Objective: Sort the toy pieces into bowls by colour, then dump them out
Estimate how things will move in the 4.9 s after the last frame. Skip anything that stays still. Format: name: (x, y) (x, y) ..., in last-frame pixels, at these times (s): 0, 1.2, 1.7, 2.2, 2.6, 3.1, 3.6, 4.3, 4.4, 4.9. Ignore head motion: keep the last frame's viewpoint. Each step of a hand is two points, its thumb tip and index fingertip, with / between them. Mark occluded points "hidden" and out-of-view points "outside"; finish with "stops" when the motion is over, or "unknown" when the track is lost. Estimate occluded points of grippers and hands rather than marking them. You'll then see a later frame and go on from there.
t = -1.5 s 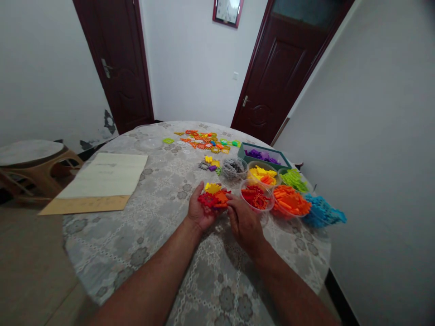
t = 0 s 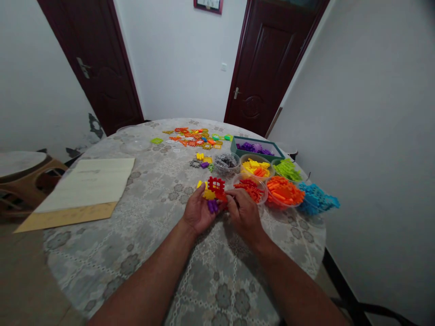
red square window piece: (216, 186) (213, 183) (213, 183) (218, 187) (227, 196) (253, 184) hidden hidden hidden hidden
flat red piece: (221, 197) (220, 201) (220, 203) (251, 186) hidden hidden hidden hidden hidden hidden
yellow toothed square piece: (209, 194) (197, 189) (196, 190) (200, 190) (211, 196) (213, 195) (216, 195) (224, 195) (221, 194) (241, 179)
purple ridged block: (213, 206) (203, 204) (204, 204) (205, 206) (207, 208) (209, 211) (209, 210) (211, 202) (212, 200) (208, 204)
left hand: (207, 184)/(217, 185) (211, 188)/(207, 187) (212, 188)/(208, 187) (216, 190)/(211, 190) (226, 198)/(222, 200) (208, 187)/(222, 192) (214, 187)/(220, 193) (229, 203)/(225, 182) (229, 204)/(224, 182) (216, 194)/(216, 181)
right hand: (229, 198)/(223, 195) (257, 183)/(255, 179) (222, 209)/(217, 205) (256, 185)/(253, 180) (233, 197)/(229, 189) (259, 183)/(256, 177) (264, 183)/(262, 177) (235, 198)/(231, 191) (232, 199)/(228, 192) (247, 182)/(244, 177)

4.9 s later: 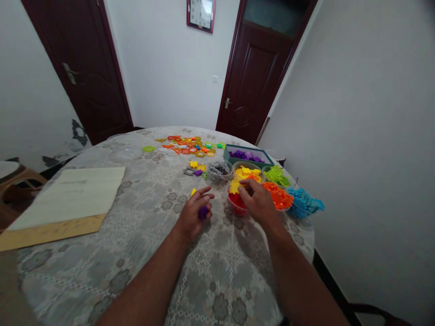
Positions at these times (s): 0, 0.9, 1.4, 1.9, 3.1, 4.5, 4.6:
flat orange piece: (251, 177) (250, 179) (278, 177) hidden hidden hidden hidden
yellow ridged block: (194, 191) (194, 191) (194, 191) (194, 191) (194, 191) (199, 195) (202, 200)
purple ridged block: (203, 212) (203, 201) (207, 201) (209, 202) (223, 213) hidden hidden
left hand: (211, 201)/(210, 188) (203, 206)/(203, 189) (208, 206)/(207, 189) (210, 207)/(210, 191) (222, 214)/(223, 197) (184, 193)/(182, 189) (182, 193)/(180, 189)
right hand: (240, 188)/(238, 184) (254, 177)/(250, 175) (286, 178)/(280, 175) (288, 194)/(282, 190) (224, 223)/(219, 207) (192, 208)/(191, 197) (194, 209)/(193, 202)

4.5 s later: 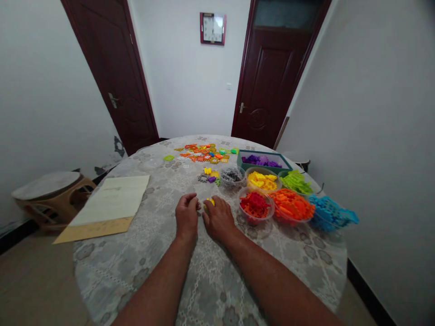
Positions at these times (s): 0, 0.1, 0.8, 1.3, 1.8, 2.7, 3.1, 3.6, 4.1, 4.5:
small purple block: (211, 179) (211, 179) (211, 179) hidden hidden (199, 228) (199, 227) (200, 225) hidden hidden
yellow ridged block: (207, 171) (207, 171) (208, 171) (209, 169) (207, 180) (200, 207) (204, 211) hidden hidden hidden
yellow toothed flat piece: (215, 175) (215, 175) (215, 175) hidden hidden (209, 207) (210, 208) (208, 212) (204, 210) (204, 212)
lime green lattice piece: (217, 182) (217, 182) (217, 182) (216, 190) (214, 198) (213, 212) (213, 212) hidden hidden hidden
left hand: (197, 200)/(196, 196) (196, 199)/(194, 195) (210, 174)/(207, 167) (217, 179)/(218, 176) (215, 191)/(215, 189) (203, 216)/(197, 195) (213, 224)/(209, 205) (214, 235)/(213, 214) (208, 219)/(204, 217) (205, 220)/(202, 216)
right hand: (205, 214)/(205, 204) (207, 216)/(206, 208) (212, 222)/(204, 215) (212, 223)/(205, 216) (213, 220)/(207, 215) (221, 211)/(216, 203) (218, 215)/(218, 211) (214, 214)/(213, 213) (211, 218)/(208, 213) (211, 219)/(207, 214)

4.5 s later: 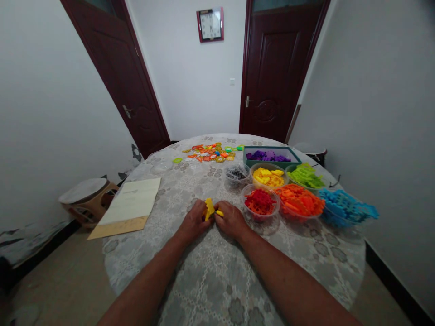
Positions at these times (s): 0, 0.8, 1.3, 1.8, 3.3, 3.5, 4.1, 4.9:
yellow ridged block: hidden hidden hidden (202, 211) (198, 202) (208, 196) (215, 201) (217, 200)
yellow toothed flat piece: (209, 209) (207, 208) (206, 211) (211, 206) (264, 171) (272, 172) hidden hidden
lime green lattice piece: hidden hidden hidden hidden (206, 201) (218, 196) (224, 205) (227, 205)
left hand: (211, 217)/(208, 214) (211, 216)/(213, 212) (208, 216)/(209, 209) (203, 213)/(206, 207) (205, 204)/(204, 197) (217, 200)/(214, 192) (223, 206)/(225, 198) (223, 207)/(226, 197)
right hand: (217, 216)/(213, 211) (212, 217)/(210, 213) (216, 213)/(213, 207) (219, 209)/(214, 206) (265, 170)/(262, 168) (266, 167)/(263, 168) (271, 171)/(272, 165) (252, 175)/(248, 174)

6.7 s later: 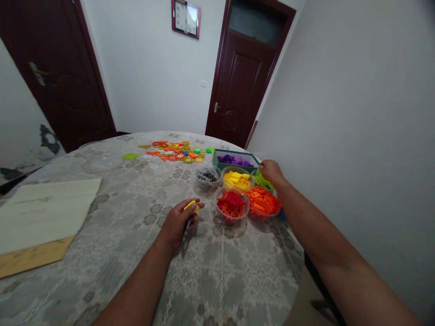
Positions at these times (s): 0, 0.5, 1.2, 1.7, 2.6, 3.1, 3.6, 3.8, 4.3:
small purple block: hidden (186, 219) (185, 217) (184, 218) (189, 209) (196, 208) (198, 209) (203, 205) (187, 212)
yellow ridged block: (191, 206) (193, 209) (246, 175) hidden hidden hidden hidden hidden hidden
flat grey piece: (187, 230) (184, 233) (184, 231) (190, 228) (216, 171) hidden hidden hidden hidden
left hand: (199, 202)/(201, 201) (187, 197)/(202, 205) (185, 195)/(198, 201) (183, 197)/(195, 200) (196, 216)/(196, 199) (201, 210)/(198, 195) (197, 206)/(199, 197) (186, 201)/(189, 199) (169, 198)/(174, 200)
right hand: (262, 166)/(260, 167) (204, 207)/(198, 197) (249, 176)/(243, 172) (204, 213)/(200, 201) (221, 170)/(217, 165) (215, 187)/(208, 182) (202, 212)/(196, 203) (208, 211)/(203, 200) (194, 218)/(186, 208)

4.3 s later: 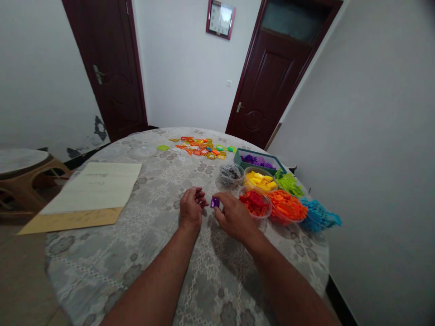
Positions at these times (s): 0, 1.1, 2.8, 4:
small purple block: (215, 202) (198, 188) (210, 190) hidden
clear bowl of red pieces: (255, 204) (255, 204) (259, 203) (201, 187)
left hand: (197, 187)/(200, 190) (196, 191)/(193, 182) (241, 210)/(238, 207) (187, 185)/(192, 190)
right hand: (218, 209)/(212, 199) (205, 220)/(199, 217) unknown

